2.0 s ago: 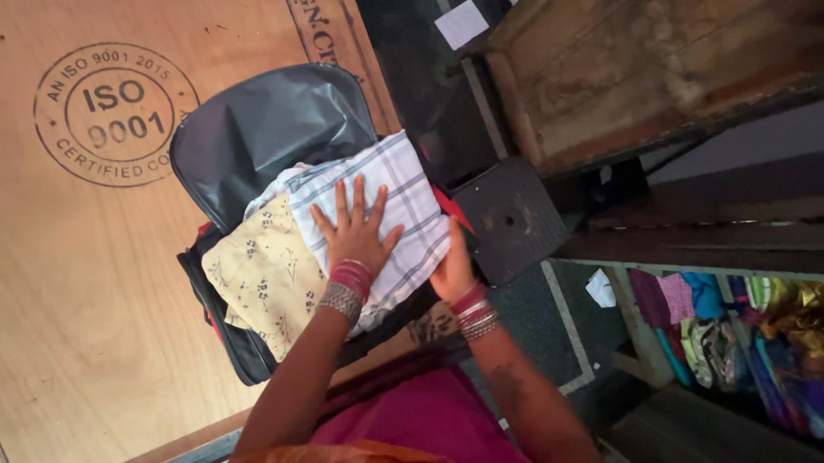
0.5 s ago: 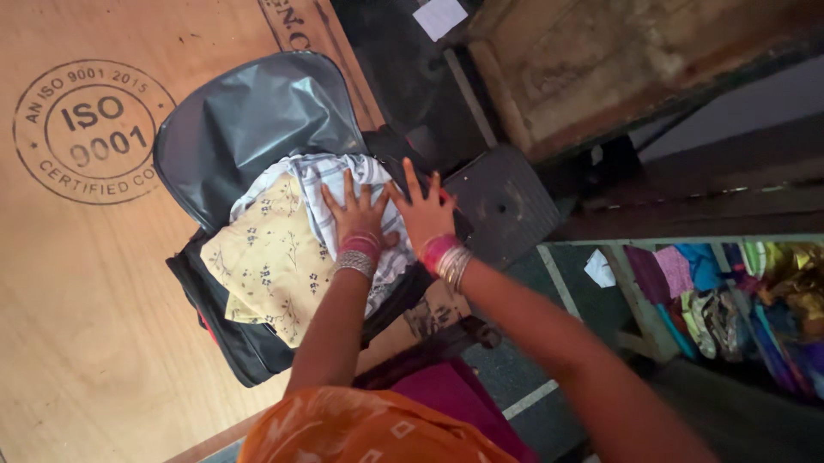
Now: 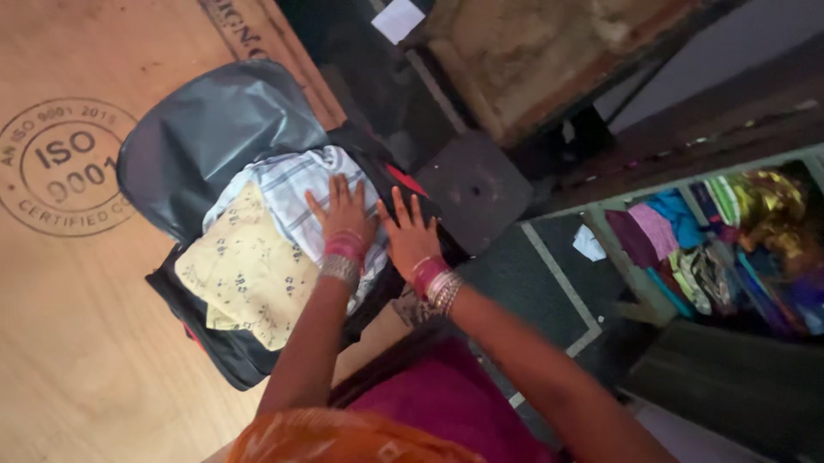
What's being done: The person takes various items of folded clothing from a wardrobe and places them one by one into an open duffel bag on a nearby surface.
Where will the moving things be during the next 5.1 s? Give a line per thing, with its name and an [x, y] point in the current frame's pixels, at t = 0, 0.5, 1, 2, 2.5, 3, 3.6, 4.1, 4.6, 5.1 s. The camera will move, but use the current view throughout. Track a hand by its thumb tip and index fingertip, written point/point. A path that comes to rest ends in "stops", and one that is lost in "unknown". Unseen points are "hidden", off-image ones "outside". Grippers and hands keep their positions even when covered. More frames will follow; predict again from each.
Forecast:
left hand: [374, 208]/[358, 178] [452, 223]/[420, 186] [676, 261]/[658, 205] outside outside outside outside outside outside outside
right hand: [391, 244]/[379, 201] [457, 247]/[468, 202] [700, 269]/[729, 221] outside outside outside outside outside outside outside

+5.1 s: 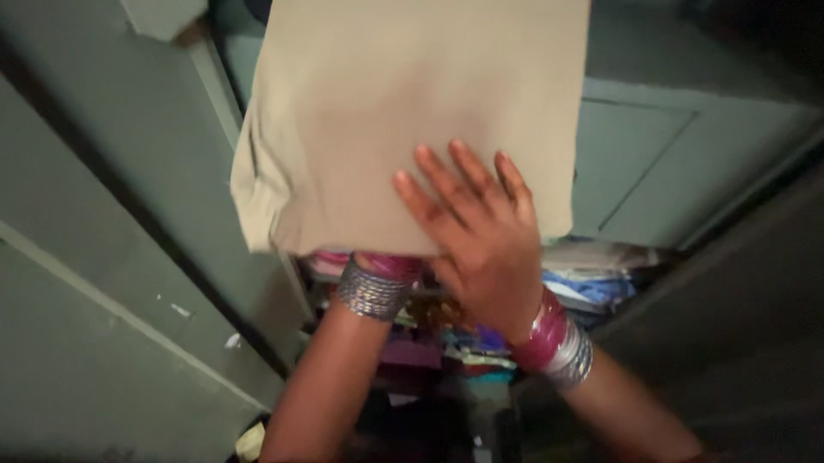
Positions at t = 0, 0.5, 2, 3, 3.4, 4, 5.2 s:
folded beige trousers: [412, 116] [401, 274] outside outside outside outside outside
left hand: [454, 190]/[439, 143] [424, 299]/[404, 254] outside outside outside outside outside
right hand: [423, 241]/[404, 175] [467, 294]/[516, 226] outside outside outside outside outside

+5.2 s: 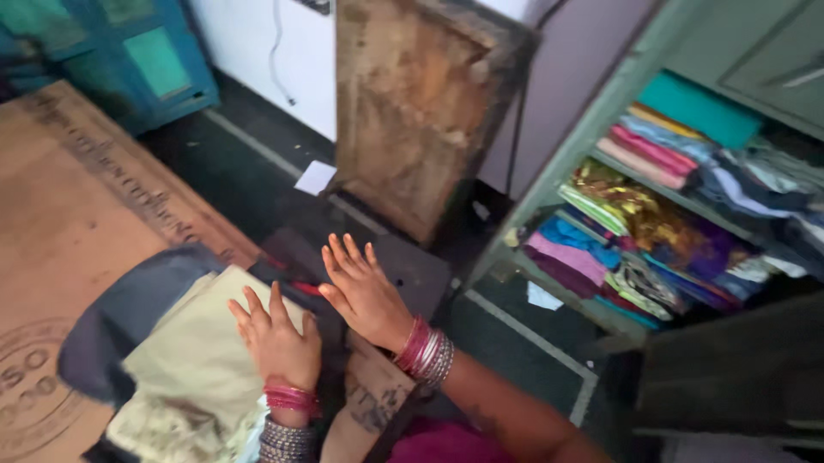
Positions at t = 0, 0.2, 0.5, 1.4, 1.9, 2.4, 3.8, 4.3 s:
left hand: [310, 316]/[274, 284] [388, 277]/[356, 238] [535, 236]/[510, 190] outside outside outside outside outside
right hand: [323, 290]/[326, 249] [409, 256]/[414, 206] [582, 207]/[586, 156] outside outside outside outside outside

